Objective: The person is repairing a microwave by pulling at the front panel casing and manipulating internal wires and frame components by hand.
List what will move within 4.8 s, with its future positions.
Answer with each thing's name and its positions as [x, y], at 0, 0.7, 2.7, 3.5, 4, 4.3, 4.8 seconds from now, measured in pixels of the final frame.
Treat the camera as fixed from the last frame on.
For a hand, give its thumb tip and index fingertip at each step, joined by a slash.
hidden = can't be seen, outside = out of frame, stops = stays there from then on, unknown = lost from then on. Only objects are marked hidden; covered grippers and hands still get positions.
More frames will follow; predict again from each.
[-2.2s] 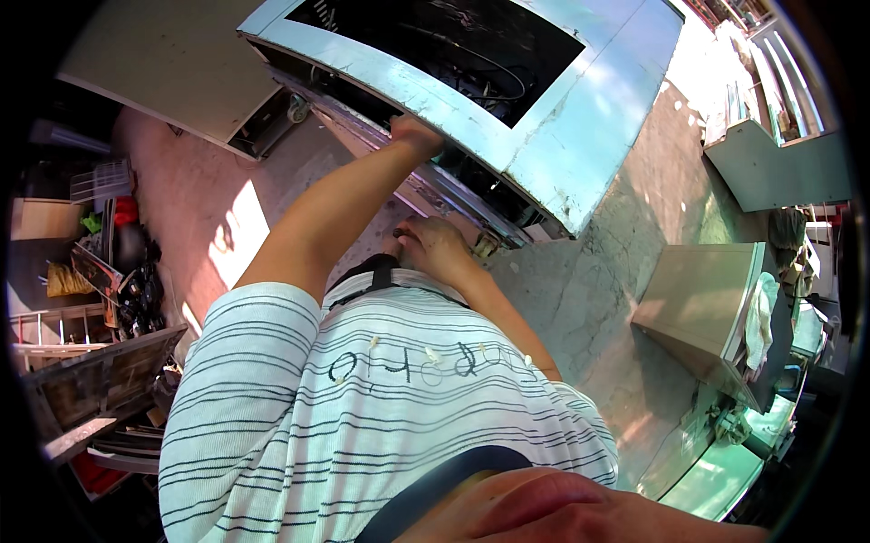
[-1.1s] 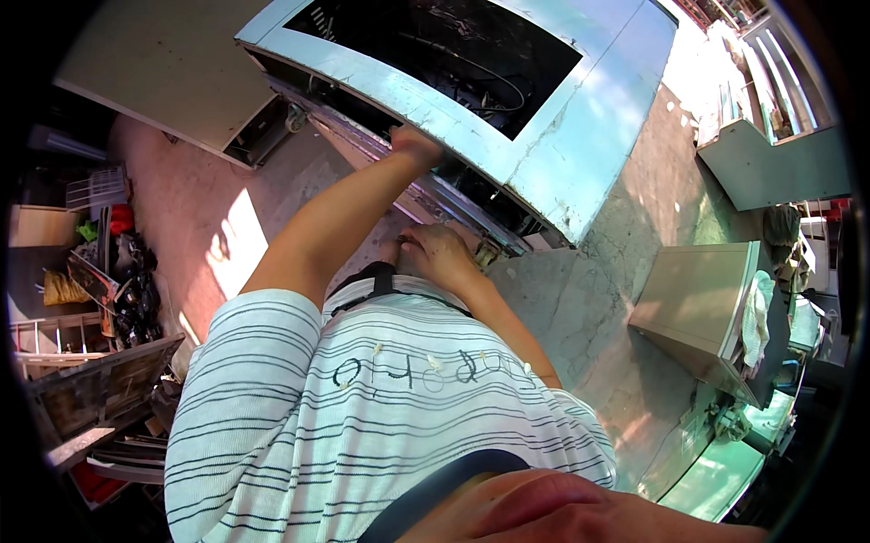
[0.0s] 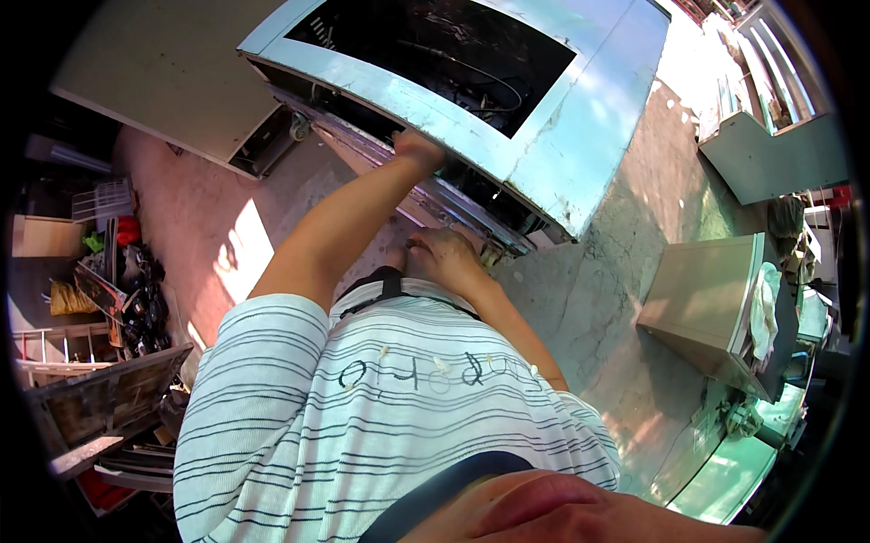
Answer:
small dark fitting: [411, 242] [411, 247] [406, 227] [413, 218] [424, 221] [426, 226] [409, 232]
right hand: [417, 252]/[416, 240] [417, 256]/[416, 244] [412, 234]/[412, 225] [416, 226]/[419, 216] [421, 231]/[428, 217] [425, 235]/[432, 222] [411, 242]/[416, 230]

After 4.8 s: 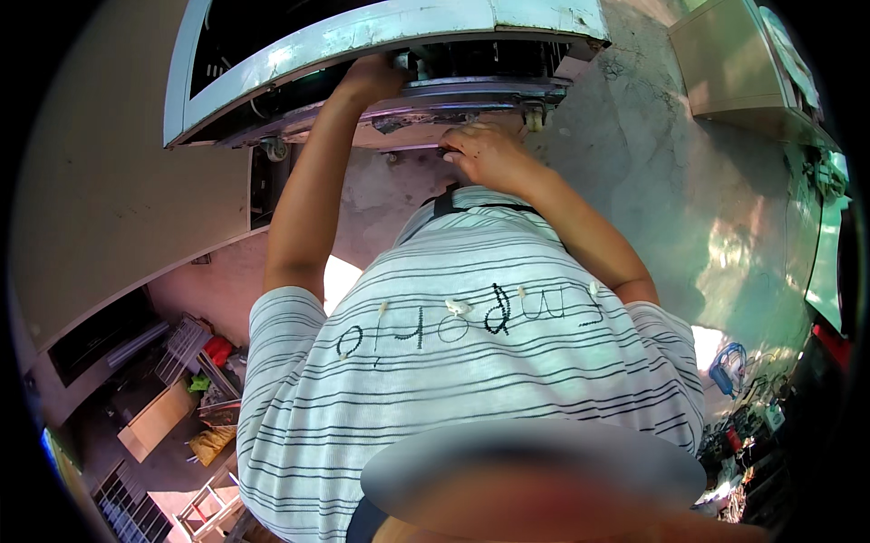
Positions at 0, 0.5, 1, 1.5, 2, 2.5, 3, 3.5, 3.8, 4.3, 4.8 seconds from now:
small dark fitting: [442, 151] [446, 155] [460, 169] [464, 160] [464, 158] [458, 130] [427, 109] hidden hidden hidden hidden
left hand: [406, 74]/[400, 59] [394, 64]/[370, 42] [397, 64]/[372, 55] [397, 65]/[377, 53] [399, 52]/[385, 46] [402, 87]/[391, 77] [421, 122]/[424, 120] [374, 76]/[369, 67] [381, 72]/[380, 66] [374, 75]/[371, 65] [352, 82]/[351, 69]
right hand: [450, 158]/[447, 144] [459, 159]/[450, 150] [472, 172]/[461, 162] [478, 163]/[467, 155] [476, 161]/[467, 151] [465, 137]/[458, 125] [433, 112]/[427, 108] [431, 108]/[423, 105] [435, 113]/[428, 110] [434, 128]/[427, 118] [430, 141]/[423, 131]

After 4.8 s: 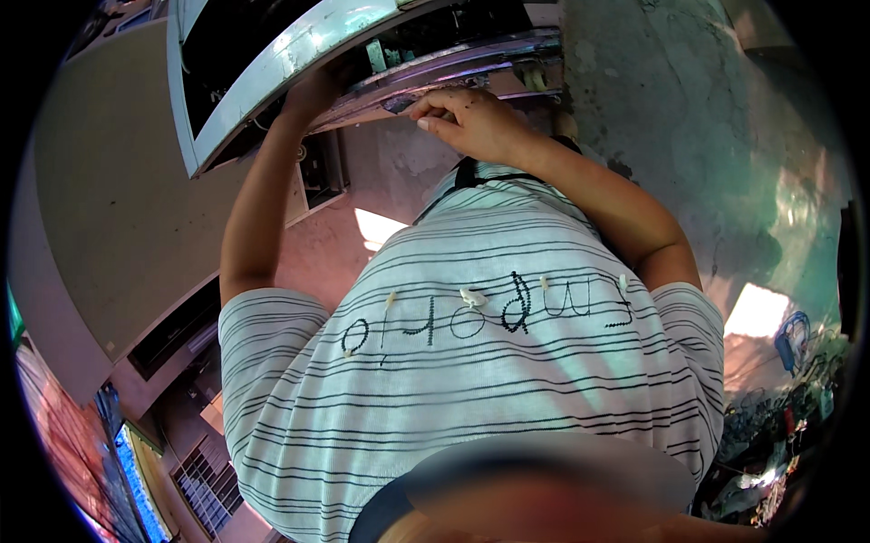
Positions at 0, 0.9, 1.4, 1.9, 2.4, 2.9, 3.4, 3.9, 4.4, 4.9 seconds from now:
left hand: [352, 69]/[350, 55] [355, 63]/[361, 54] [361, 61]/[367, 52] [364, 58]/[369, 53] [367, 58]/[370, 54] [361, 52]/[365, 51] [365, 63]/[371, 58] [360, 60]/[362, 51] [359, 56]/[355, 47] [361, 52]/[357, 49]
right hand: [426, 122]/[420, 112] [425, 142]/[422, 134] [429, 134]/[425, 127] [426, 145]/[422, 139] [432, 140]/[426, 132] [435, 140]/[431, 135] unknown

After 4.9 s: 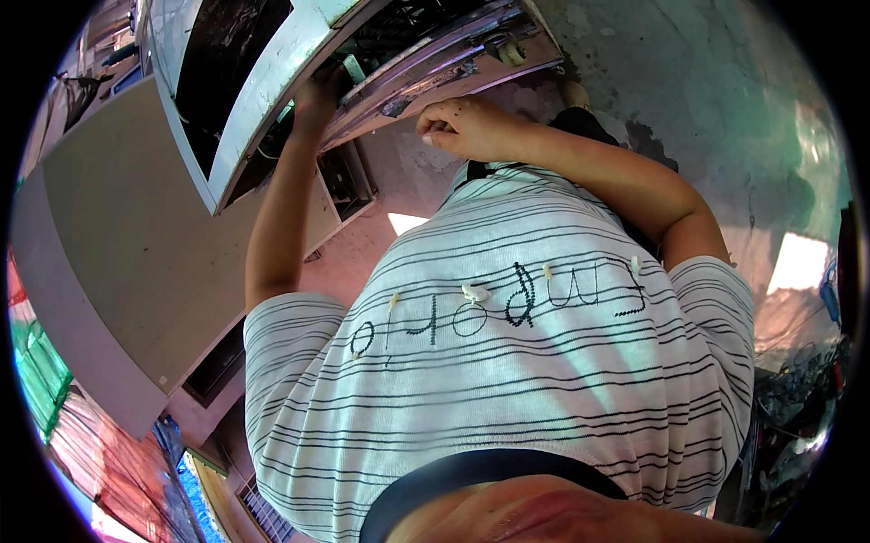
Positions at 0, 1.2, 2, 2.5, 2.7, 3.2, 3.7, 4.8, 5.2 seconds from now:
left hand: [342, 70]/[339, 68] [347, 78]/[354, 77] [337, 77]/[336, 68] [336, 84]/[339, 70] [338, 76]/[337, 69] [340, 76]/[337, 72] [333, 86]/[336, 74] [335, 78]/[334, 69] [336, 73]/[330, 69]

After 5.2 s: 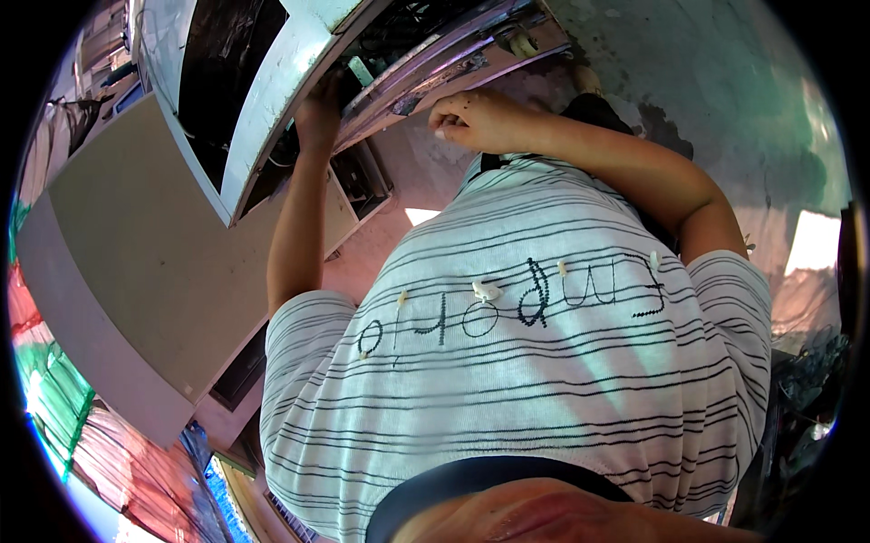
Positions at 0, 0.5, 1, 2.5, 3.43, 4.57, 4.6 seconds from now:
metal front panel with stained purple-silver edge: [415, 77] [414, 76] [417, 77] [414, 84] [412, 78] [367, 104] [366, 104]
left hand: [340, 76]/[334, 71] [340, 80]/[337, 76] [333, 84]/[335, 76] [332, 79]/[341, 71] [367, 65]/[363, 73] [340, 154]/[331, 130] [337, 158]/[328, 134]
right hand: [442, 133]/[440, 127] [417, 124]/[410, 115] [410, 126]/[399, 115] [421, 116]/[418, 109] [421, 117]/[427, 113] [434, 107]/[408, 98] [433, 103]/[406, 94]

